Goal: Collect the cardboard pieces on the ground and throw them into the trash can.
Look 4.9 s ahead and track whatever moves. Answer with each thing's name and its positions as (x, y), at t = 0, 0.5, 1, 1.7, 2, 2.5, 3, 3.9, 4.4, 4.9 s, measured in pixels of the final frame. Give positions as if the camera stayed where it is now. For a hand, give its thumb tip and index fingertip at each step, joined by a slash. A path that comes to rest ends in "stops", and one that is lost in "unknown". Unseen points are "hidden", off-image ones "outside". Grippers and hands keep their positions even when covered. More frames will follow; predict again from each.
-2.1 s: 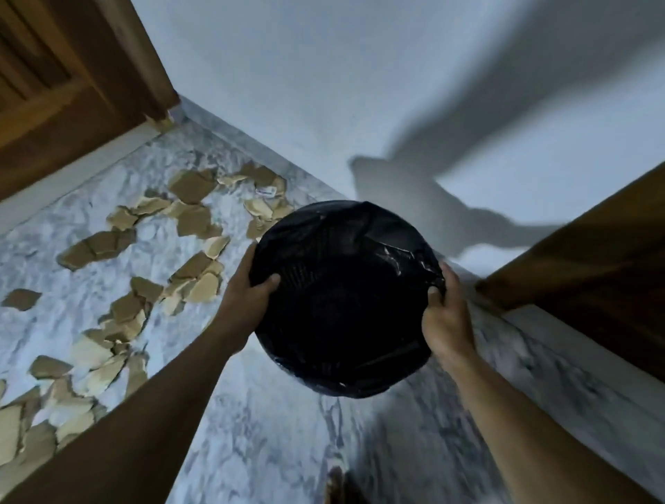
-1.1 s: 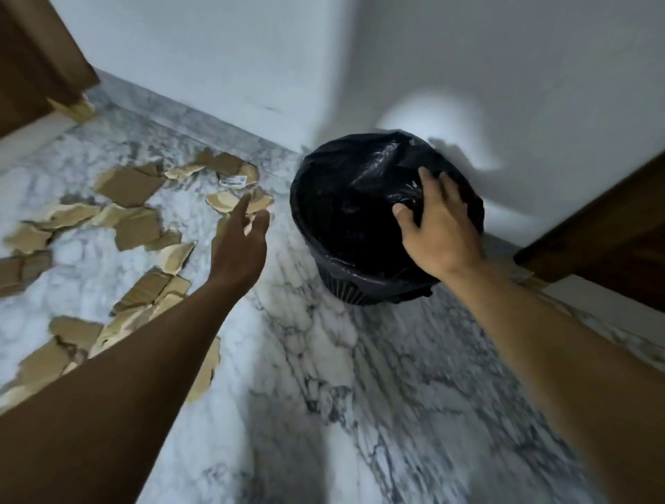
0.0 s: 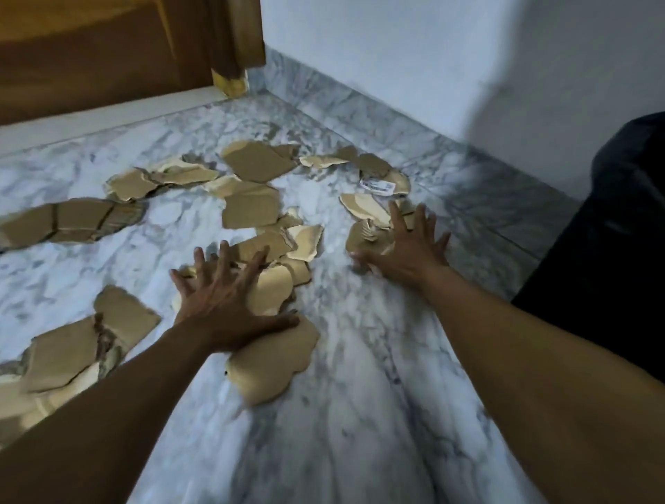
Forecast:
bunch of torn cardboard pieces: (301, 260) (290, 226) (279, 221) (289, 277) (282, 288) (225, 317) (170, 339) (491, 75) outside outside
left hand: (293, 313)/(261, 242) (285, 251)/(260, 211) (279, 241)/(247, 206) (283, 301)/(242, 246) (285, 311)/(247, 252) (183, 334)/(91, 296) (159, 363)/(87, 340) (414, 106)/outside outside outside/(610, 133)
right hand: (351, 251)/(391, 200) (319, 208)/(346, 172) (286, 180)/(301, 167) (292, 263)/(320, 237) (287, 272)/(318, 248) (189, 301)/(225, 242) (164, 298)/(216, 258) outside outside unknown

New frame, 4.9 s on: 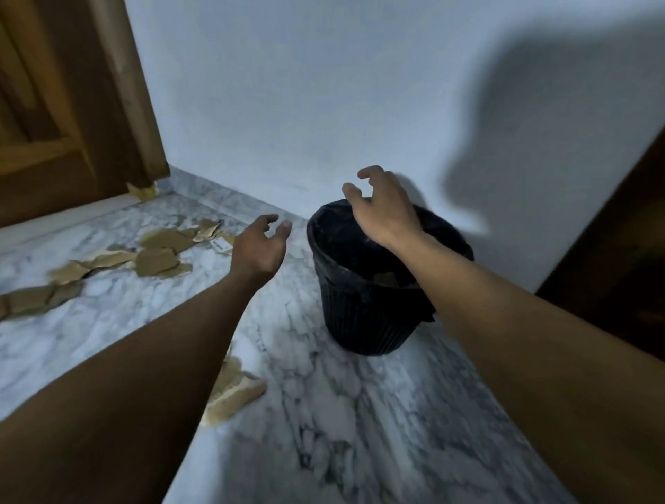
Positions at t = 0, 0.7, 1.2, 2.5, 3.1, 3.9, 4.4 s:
bunch of cardboard pieces with barcode label: (171, 247) (171, 247) (171, 247) (157, 259) (142, 266) (121, 260) (124, 247)
left hand: (288, 219)/(279, 217) (147, 367)/(134, 343) (154, 303)/(131, 290) (150, 275)/(126, 246) (142, 286)/(104, 258) (128, 287)/(103, 273) (123, 269)/(103, 249)
right hand: (348, 184)/(356, 176) (173, 368)/(196, 332) (185, 290)/(208, 267) (158, 249)/(178, 240) (137, 267)/(165, 247) (105, 244)/(133, 242) (125, 238)/(130, 238)

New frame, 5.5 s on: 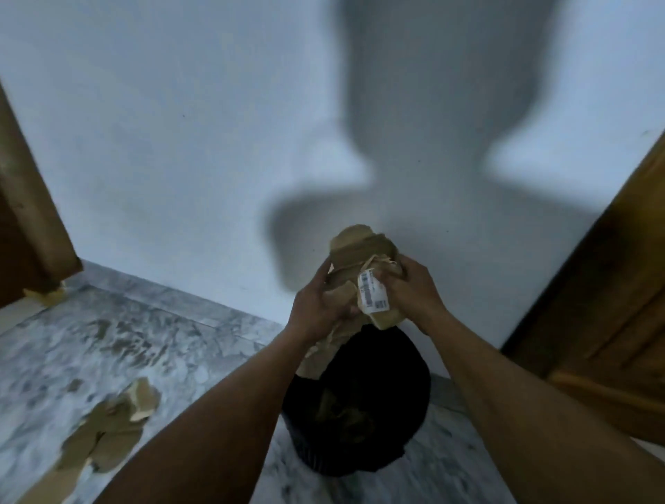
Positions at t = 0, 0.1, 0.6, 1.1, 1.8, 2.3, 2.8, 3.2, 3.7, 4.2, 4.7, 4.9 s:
bunch of cardboard pieces with barcode label: (359, 283) (358, 309) (338, 416) stops
bunch of creased cardboard pieces: outside outside outside outside outside outside outside outside outside outside (42, 421) (164, 358)
small bunch of cardboard pieces: (104, 431) (104, 431) (104, 431) (104, 431) (21, 501) outside outside outside outside outside (144, 373) (252, 329)
left hand: (359, 312)/(333, 258) (353, 332)/(336, 284) (222, 364)/(214, 336) outside outside outside outside outside outside outside (92, 396)/(45, 403) (199, 332)/(153, 333)
right hand: (375, 270)/(376, 269) (376, 294)/(376, 293) (307, 317)/(310, 291) (89, 425)/(125, 374) outside/(8, 480) outside/(25, 490) outside/(16, 486) outside/(47, 480) outside/(41, 501) outside (186, 377)/(194, 361) (278, 334)/(282, 320)

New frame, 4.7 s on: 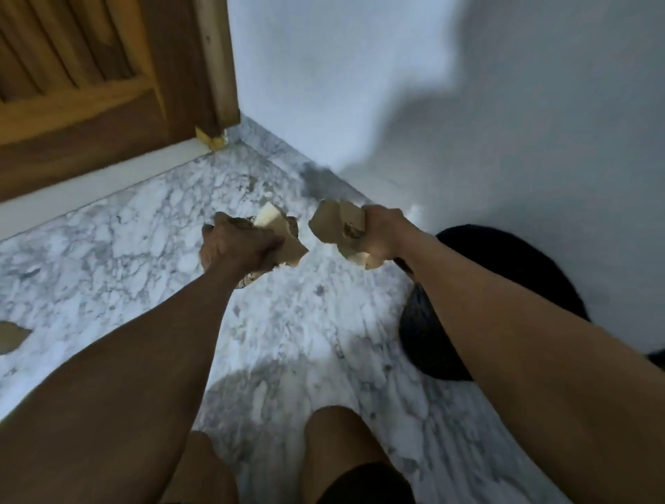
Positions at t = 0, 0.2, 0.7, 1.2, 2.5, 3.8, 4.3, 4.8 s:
black trash can with bag liner: (488, 296) (488, 296) (488, 296) (448, 298) (191, 265) (205, 270) stops
bunch of creased cardboard pieces: (268, 239) (405, 220) (562, 319) (562, 319) (562, 319) hidden hidden hidden
small bunch of cardboard pieces: (343, 229) (478, 220) (584, 331) (584, 331) (584, 331) hidden hidden hidden
bunch of pale cardboard pieces: (108, 447) (108, 447) (108, 447) (108, 447) (108, 447) outside outside outside
left hand: (280, 233)/(243, 226) (388, 207)/(340, 195) (470, 259)/(459, 238) (428, 281)/(417, 251) (67, 314)/(36, 287) outside outside outside
right hand: (354, 246)/(360, 234) (461, 236)/(464, 223) (535, 277)/(564, 260) (556, 313)/(572, 286) (247, 243)/(253, 215) outside outside outside

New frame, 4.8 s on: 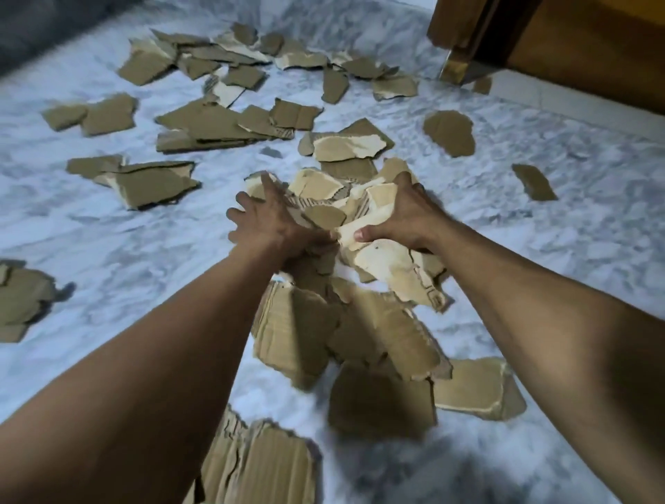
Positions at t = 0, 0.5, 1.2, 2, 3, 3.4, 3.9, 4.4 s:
bunch of pale cardboard pieces: (343, 229) (381, 288) hidden outside hidden hidden hidden hidden
bunch of brown cardboard pieces: (359, 358) (359, 358) hidden hidden (317, 340) (287, 295) (267, 269) (260, 287)
left hand: (335, 236)/(269, 185) (349, 276)/(324, 244) unknown
right hand: (353, 236)/(395, 180) (394, 265)/(416, 239) unknown

